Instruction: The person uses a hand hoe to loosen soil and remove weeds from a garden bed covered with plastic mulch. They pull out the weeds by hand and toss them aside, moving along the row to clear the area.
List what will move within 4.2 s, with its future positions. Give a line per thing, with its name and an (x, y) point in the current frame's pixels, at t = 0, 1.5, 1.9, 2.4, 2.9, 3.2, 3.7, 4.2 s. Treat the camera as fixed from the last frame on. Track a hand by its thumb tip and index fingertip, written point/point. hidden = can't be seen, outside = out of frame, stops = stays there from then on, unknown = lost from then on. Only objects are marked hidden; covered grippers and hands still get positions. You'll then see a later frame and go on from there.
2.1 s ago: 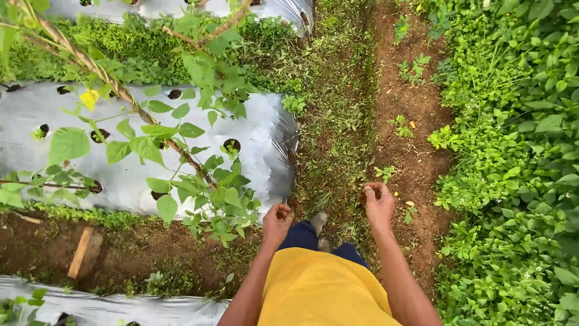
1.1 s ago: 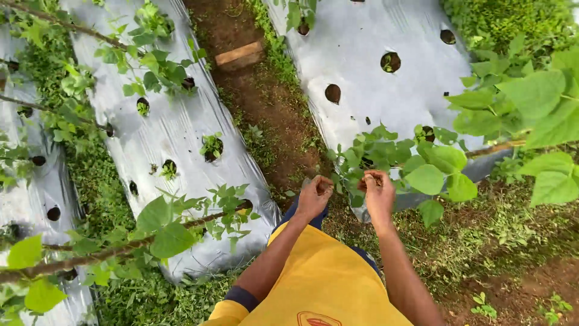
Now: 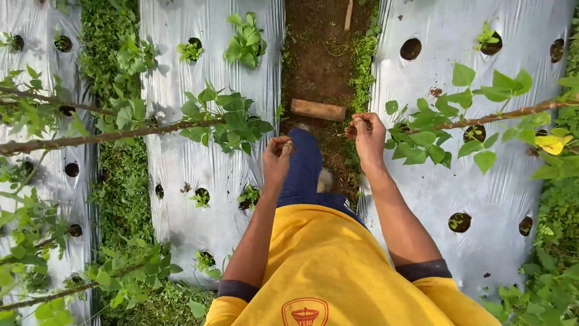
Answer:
hand hoe with wooden handle: (349, 11) outside outside outside (406, 4) (367, 71) (328, 236) outside
left hand: (287, 145)/(290, 142) (333, 6)/(333, 9) outside outside outside (417, 77)/(426, 80) (355, 261)/(359, 266) outside
right hand: (357, 122)/(352, 120) (340, 13)/(349, 14) outside outside/(376, 2) (361, 38)/(353, 47) (338, 83)/(329, 83) (317, 204)/(307, 206) outside

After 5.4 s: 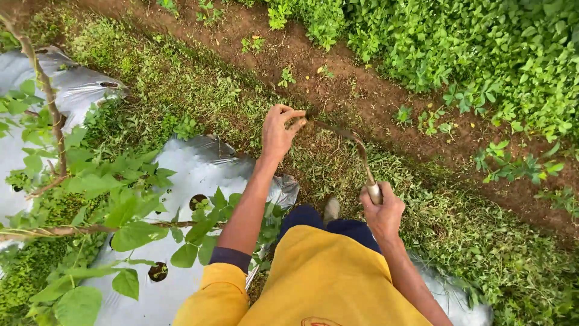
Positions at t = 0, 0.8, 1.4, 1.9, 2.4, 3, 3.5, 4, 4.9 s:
hand hoe with wooden handle: (367, 170) (280, 34) outside outside outside outside outside outside outside
left hand: (302, 119)/(302, 112) outside outside outside outside outside outside outside outside
right hand: (363, 185)/(370, 186) (285, 50)/(290, 49) outside outside outside outside outside outside outside

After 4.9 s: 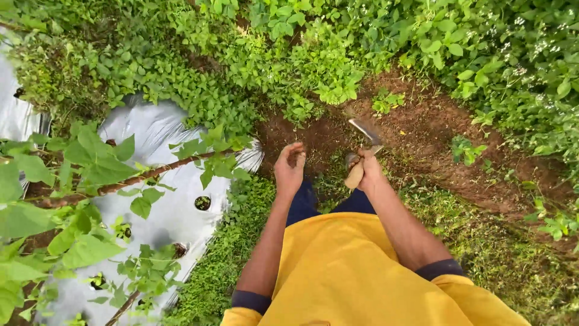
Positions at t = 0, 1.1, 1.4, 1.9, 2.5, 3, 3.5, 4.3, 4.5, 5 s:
hand hoe with wooden handle: (372, 150) (352, 169) (340, 170) (344, 141) (330, 120) (327, 122) (334, 125) (323, 117) (327, 121) (321, 118)
bunch of green weeds: (330, 68) (330, 68) (330, 68) (330, 68) (333, 69) (328, 67) (323, 68) (315, 66) (310, 65) (307, 66)
left hand: (301, 158)/(301, 146) (306, 153)/(311, 144) (297, 145)/(302, 137) (313, 124)/(320, 117) (329, 94)/(338, 88) (320, 84)/(328, 84) (314, 85)/(325, 86) (309, 82)/(316, 82) (305, 79)/(312, 79) (302, 78)/(302, 79)
right hand: (361, 153)/(360, 156) (337, 169)/(337, 171) (329, 164)/(330, 166) (333, 138)/(328, 141) (315, 118)/(316, 120) (315, 119)/(315, 120) (319, 118)/(320, 120) (311, 117)/(312, 119) stops

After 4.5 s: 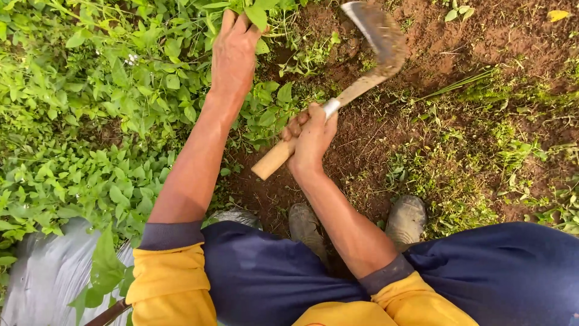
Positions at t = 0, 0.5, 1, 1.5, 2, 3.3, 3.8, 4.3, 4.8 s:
hand hoe with wooden handle: (344, 97) (326, 98) (290, 117) (319, 100) (307, 99) (291, 99) (292, 117) (264, 110) (273, 93)
bunch of green weeds: (246, 11) (242, 19) (256, 12) outside outside outside (199, 19) (193, 31) (193, 27)
left hand: (244, 36)/(259, 25) (236, 37)/(240, 41) (271, 51)/(253, 54) (274, 41)/(279, 12) (263, 39)/(264, 39) (258, 35)/(251, 31) (220, 49)/(215, 45) (213, 58)/(207, 55) (215, 59)/(211, 58)
right hand: (306, 110)/(310, 114) (298, 113)/(301, 118) (268, 136)/(267, 137) (291, 117)/(294, 117) (281, 114)/(283, 114) (274, 118)/(275, 117) (265, 130)/(265, 131) (250, 128)/(249, 127) (248, 116)/(251, 113)

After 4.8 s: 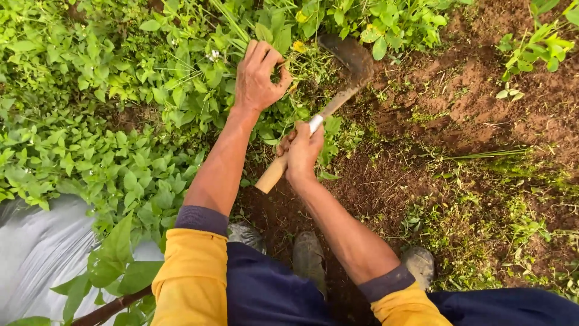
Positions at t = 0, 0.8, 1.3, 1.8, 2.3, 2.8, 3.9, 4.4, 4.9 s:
hand hoe with wooden handle: (327, 110) (332, 112) (327, 103) (318, 129) (317, 134) (319, 84) (306, 99) (299, 101) (276, 74)
bunch of green weeds: (264, 34) (266, 35) (264, 41) (258, 45) (196, 55) (188, 49) (258, 77) (255, 87) hidden
left hand: (280, 67)/(278, 65) (278, 60)/(274, 59) (277, 68)/(274, 68) (267, 62)/(265, 63) (211, 71)/(205, 65) (213, 61)/(207, 53) (227, 39)/(202, 26) (223, 43)/(198, 30) unknown
right hand: (297, 126)/(301, 124) (303, 119)/(305, 114) (298, 118)/(302, 117) (293, 140)/(295, 138) (291, 142)/(294, 143) (287, 93)/(292, 93) (280, 119)/(283, 118) (281, 124)/(284, 123) (269, 88)/(271, 85)

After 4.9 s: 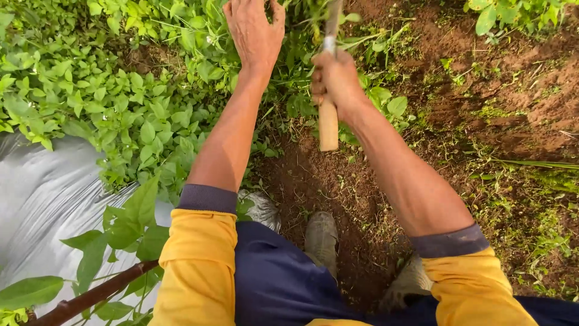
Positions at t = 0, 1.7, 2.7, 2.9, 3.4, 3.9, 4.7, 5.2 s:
hand hoe with wooden handle: (331, 34) (429, 113) (392, 125) (386, 87) (355, 79) (398, 111) (395, 108) (358, 108)
bunch of green weeds: hidden (349, 99) (332, 112) (329, 113) (317, 118) (340, 128) (351, 138) (337, 143)
right hand: (319, 50)/(321, 47) (419, 138)/(420, 134) (397, 144)/(396, 139) (386, 110)/(387, 108) (359, 104)/(363, 97) (401, 134)/(404, 131) (399, 131)/(400, 127) (372, 135)/(371, 138)

